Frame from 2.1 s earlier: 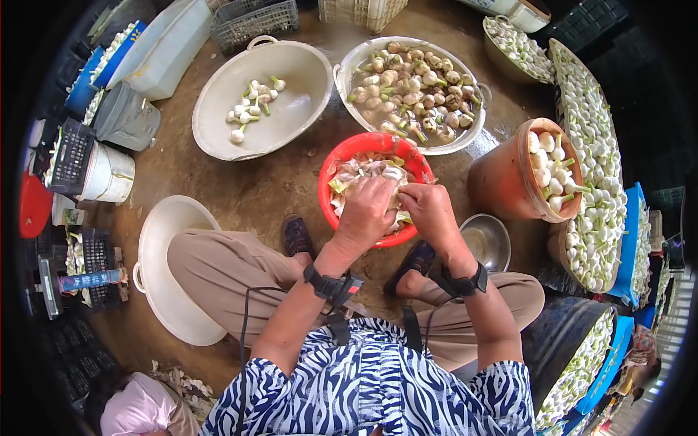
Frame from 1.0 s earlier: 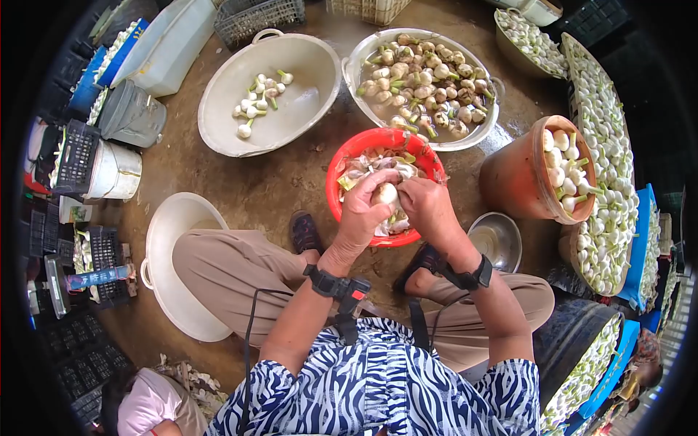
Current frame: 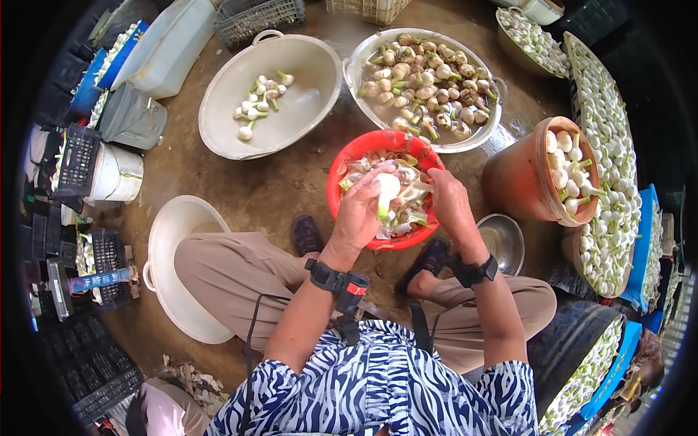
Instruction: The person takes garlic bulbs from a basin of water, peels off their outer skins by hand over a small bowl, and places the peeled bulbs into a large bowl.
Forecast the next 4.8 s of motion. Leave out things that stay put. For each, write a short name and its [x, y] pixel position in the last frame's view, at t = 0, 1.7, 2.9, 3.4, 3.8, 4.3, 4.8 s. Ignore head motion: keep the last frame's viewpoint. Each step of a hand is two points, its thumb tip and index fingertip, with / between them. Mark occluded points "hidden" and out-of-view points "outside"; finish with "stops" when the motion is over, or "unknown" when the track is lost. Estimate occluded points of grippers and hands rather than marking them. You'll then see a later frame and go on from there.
small garlic bulb with green stem: [386, 186] [307, 118] stops
garlic bulb with green stem: hidden [416, 130] [397, 192] [402, 194] [395, 177] [405, 188] [411, 183]
left hand: [378, 178]/[392, 165] [388, 142]/[386, 132] [394, 193]/[405, 167] [414, 197]/[411, 175] [385, 176]/[395, 165] [401, 190]/[405, 165] [417, 191]/[417, 174]
right hand: [434, 184]/[432, 176] [408, 124]/[411, 130] [419, 194]/[417, 193] [424, 187]/[421, 189] [430, 187]/[430, 187] [422, 182]/[419, 183] [422, 183]/[423, 162]

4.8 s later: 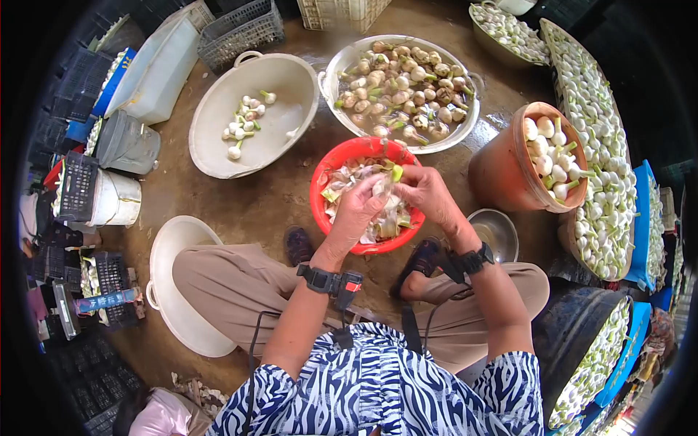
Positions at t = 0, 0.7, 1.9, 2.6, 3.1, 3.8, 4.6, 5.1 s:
garlic bulb with green stem: [382, 185] [393, 187] [396, 170] [521, 128] hidden hidden hidden hidden
garlic bulb with green stem: hidden hidden hidden hidden [414, 137] [370, 185] [376, 193] [362, 181]
left hand: [387, 192]/[388, 176] [379, 193]/[378, 179] [377, 172]/[371, 178] [373, 170]/[371, 151] [370, 144]/[369, 139] [371, 175]/[376, 173] [375, 198]/[377, 187] [356, 188]/[363, 166]
right hand: [391, 184]/[391, 164] [408, 172]/[407, 176] [421, 166]/[409, 176] [520, 128]/[512, 126] [409, 137]/[412, 137] [385, 188]/[391, 190] [389, 177]/[386, 184] [382, 180]/[381, 179]

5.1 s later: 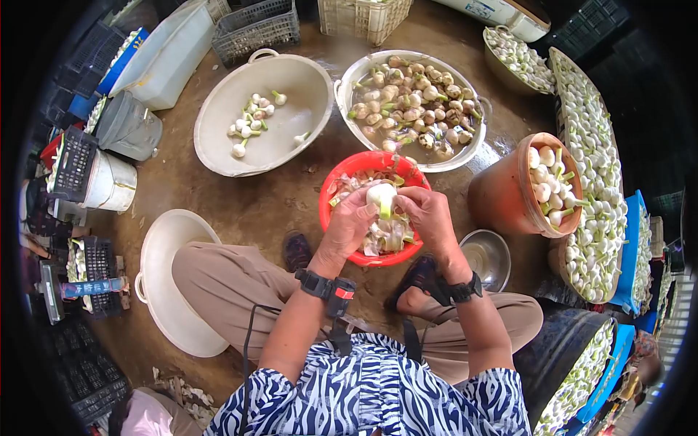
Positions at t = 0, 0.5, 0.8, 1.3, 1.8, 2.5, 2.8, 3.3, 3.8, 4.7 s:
garlic bulb with green stem: [381, 196] [374, 185] [401, 194] hidden hidden hidden hidden hidden hidden hidden
garlic bulb with green stem: hidden hidden hidden hidden [412, 132] [383, 218] [388, 220] [388, 218] [389, 210] [380, 196]
left hand: [376, 202]/[382, 182] [361, 191]/[370, 174] [393, 201]/[391, 185] [387, 186]/[387, 173] [390, 144]/[392, 143] [380, 194]/[393, 202] [384, 213]/[392, 203] [383, 220]/[393, 207] [392, 221]/[392, 199] [374, 197]/[379, 176]
right hand: [400, 197]/[399, 196] [392, 218]/[394, 213] [418, 185]/[417, 181] [446, 138]/[448, 131] [411, 140]/[411, 125] [405, 217]/[407, 216] [412, 214]/[410, 210] [405, 227]/[407, 226] [409, 205]/[410, 205] [399, 195]/[397, 193]

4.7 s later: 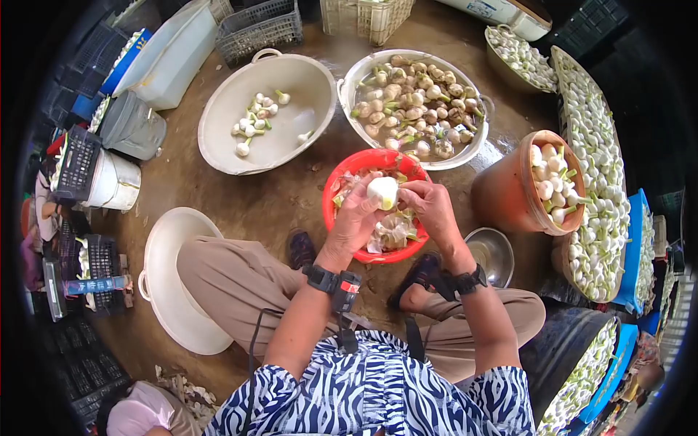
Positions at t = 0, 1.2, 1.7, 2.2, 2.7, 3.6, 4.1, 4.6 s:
garlic bulb with green stem: [383, 192] [411, 194] [409, 203] [401, 199] [414, 201] [544, 170] hidden hidden
large garlic bulb with green stem: hidden hidden hidden hidden hidden hidden [441, 148] [414, 160]
left hand: [377, 193]/[382, 172] [402, 201]/[394, 196] [386, 190]/[383, 184] [379, 180]/[385, 189] [397, 191]/[391, 190] [390, 190]/[389, 184] [397, 170]/[396, 159] [404, 149]/[415, 149]
right hand: [401, 190]/[399, 189] [426, 176]/[424, 190] [428, 187]/[423, 195] [424, 192]/[416, 194] [436, 193]/[430, 194] [551, 174]/[548, 169] [433, 152]/[436, 141] [420, 160]/[423, 147]

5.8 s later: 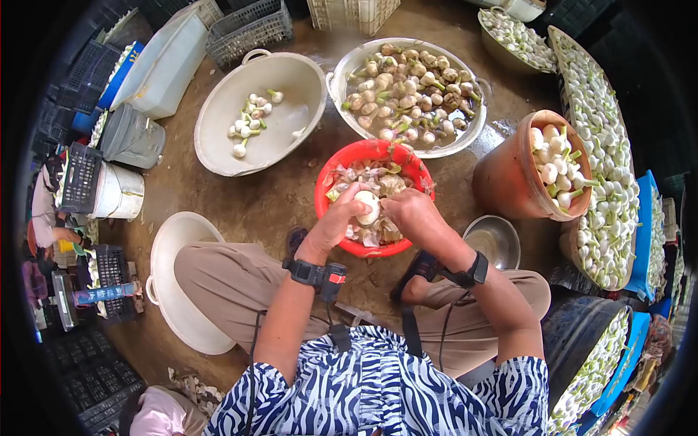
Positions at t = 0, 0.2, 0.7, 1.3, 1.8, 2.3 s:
large garlic bulb with green stem: [365, 207] [369, 208] [376, 203] [356, 178] [375, 186] [382, 181]
left hand: [367, 205]/[375, 189] [369, 207]/[377, 192] [380, 213]/[381, 181] [343, 177]/[351, 162] [378, 202]/[373, 166] [379, 186]/[382, 168]
right hand: [391, 212]/[391, 209] [392, 215]/[394, 216] [394, 200]/[396, 201] [402, 199]/[409, 194] [397, 189]/[398, 193] [397, 189]/[398, 181]

